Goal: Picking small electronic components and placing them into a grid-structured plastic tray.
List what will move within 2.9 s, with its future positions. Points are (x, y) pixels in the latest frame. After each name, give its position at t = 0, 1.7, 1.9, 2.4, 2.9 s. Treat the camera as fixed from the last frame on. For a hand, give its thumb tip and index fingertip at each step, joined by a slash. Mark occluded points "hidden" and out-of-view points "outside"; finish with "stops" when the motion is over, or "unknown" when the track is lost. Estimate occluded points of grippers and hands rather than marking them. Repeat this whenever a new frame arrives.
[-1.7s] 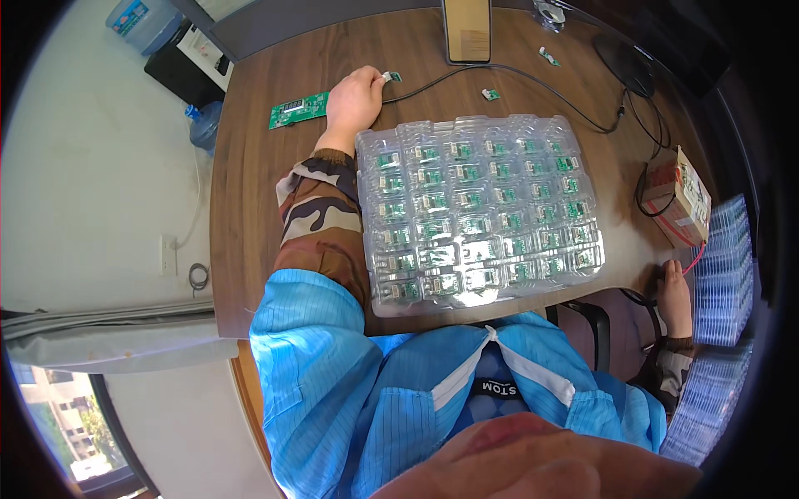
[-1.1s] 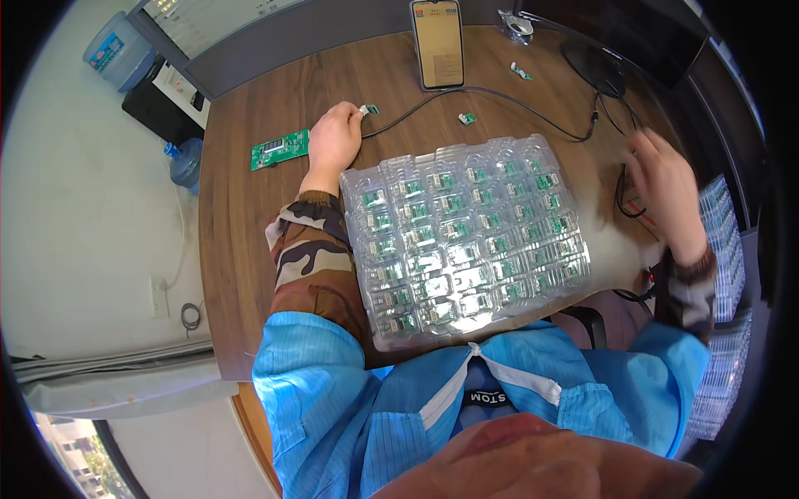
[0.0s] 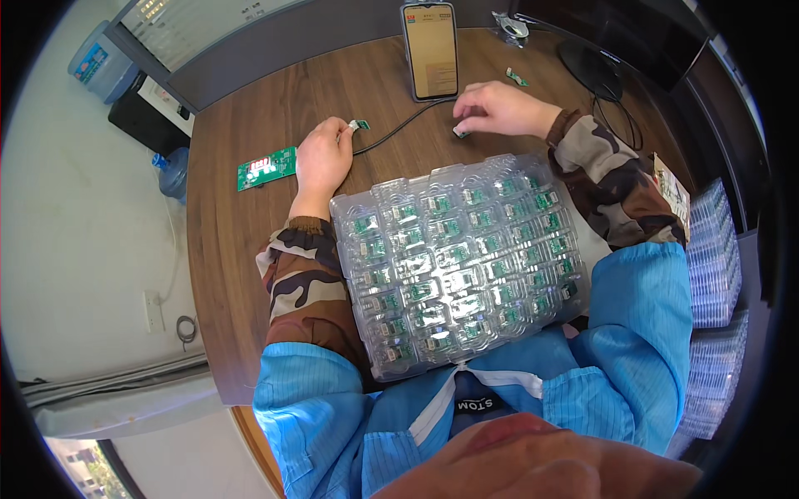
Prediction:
small green circuit module: (461, 130) (725, 288) (723, 285) hidden hidden
small green circuit module: hidden hidden (331, 121) (344, 116) (351, 117)
white test connector plug: hidden hidden (324, 123) (338, 120) (343, 119)
right hand: (467, 127)/(466, 115) (722, 293)/(723, 292) (721, 289)/(722, 287) (733, 282)/(736, 275) (566, 169)/(558, 156)

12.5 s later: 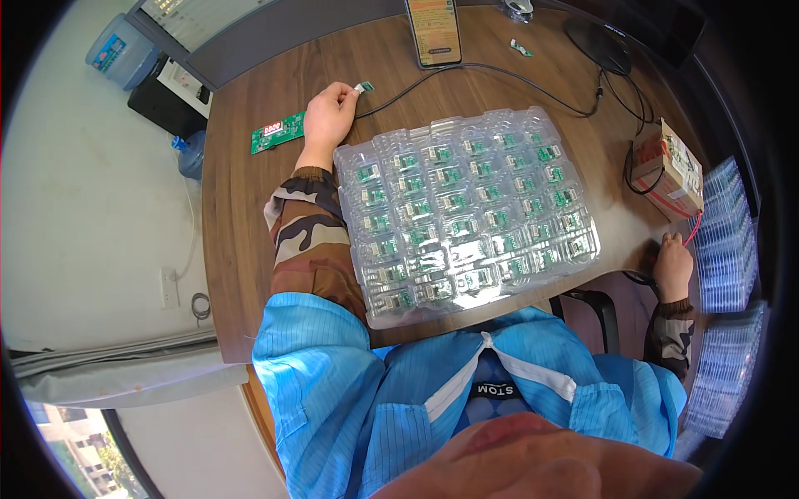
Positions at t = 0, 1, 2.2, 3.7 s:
small green circuit module: hidden (371, 85) (460, 92) hidden
right hand: (669, 248)/(668, 243) (390, 75)/(396, 87) (453, 82)/(452, 82) (384, 66)/(384, 70)

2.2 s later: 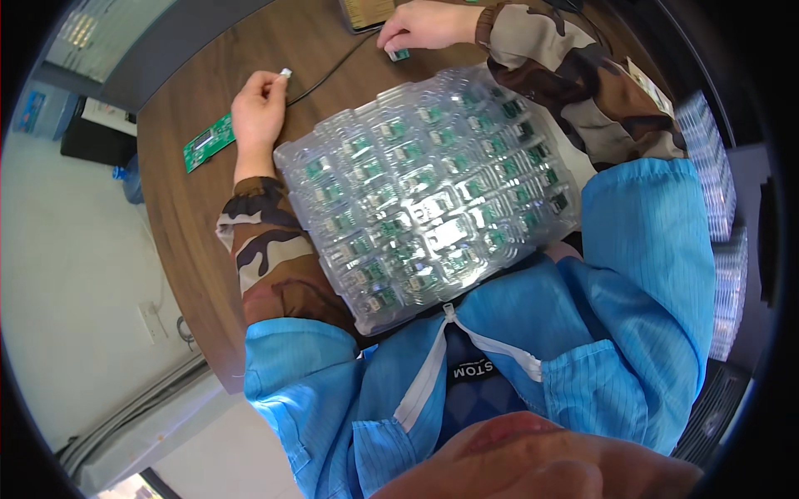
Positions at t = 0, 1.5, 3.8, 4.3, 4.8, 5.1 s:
small green circuit module: hidden (301, 50) hidden (288, 68) stops
right hand: (388, 44)/(387, 44) (308, 43)/(308, 47) (638, 183)/(638, 181) (640, 184)/(640, 180) (637, 189)/(636, 183) (647, 171)/(647, 164)

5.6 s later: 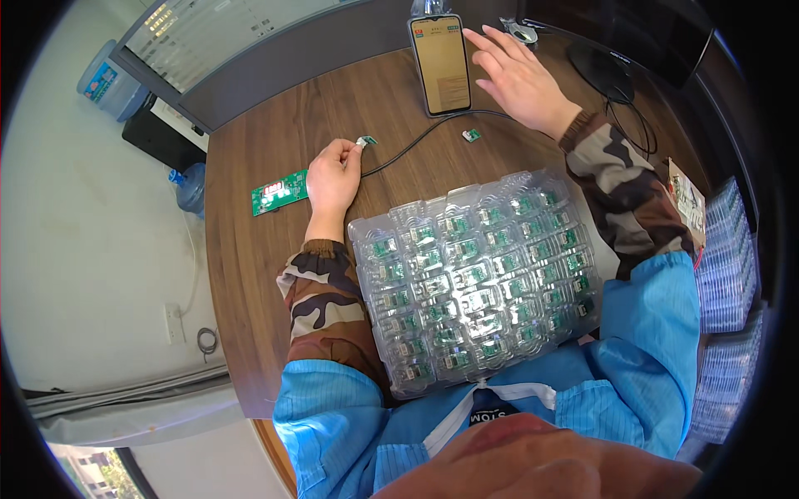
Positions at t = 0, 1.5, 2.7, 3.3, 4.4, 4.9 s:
small green circuit module: (472, 135) (468, 134) (685, 266) hidden hidden hidden
small green circuit module: (368, 141) (368, 140) (340, 138) (336, 141) (350, 137) (355, 136)
white test connector plug: (361, 143) (360, 143) (334, 142) (330, 145) (345, 141) (349, 140)
left hand: (355, 151)/(354, 155) (353, 152)/(352, 156) (334, 143)/(332, 148) (327, 146)/(324, 152) (342, 145)/(337, 147) (344, 146)/(340, 150)
right hand: (487, 76)/(485, 61) (473, 127)/(467, 124) (678, 264)/(674, 253) (754, 260)/(755, 266) (714, 135)/(718, 137) (738, 162)/(742, 161)

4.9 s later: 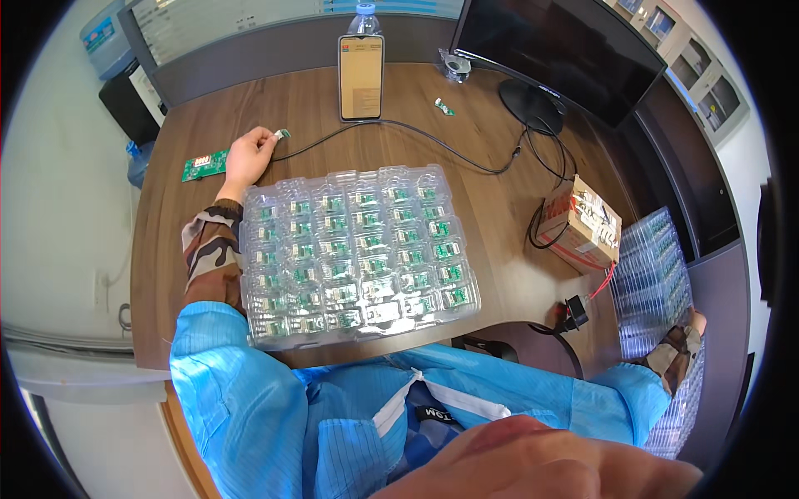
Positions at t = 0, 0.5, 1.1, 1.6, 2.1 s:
right hand: (674, 200)/(681, 200) (710, 253)/(715, 255) (729, 234)/(736, 228) (486, 170)/(465, 156) (476, 174)/(446, 166)

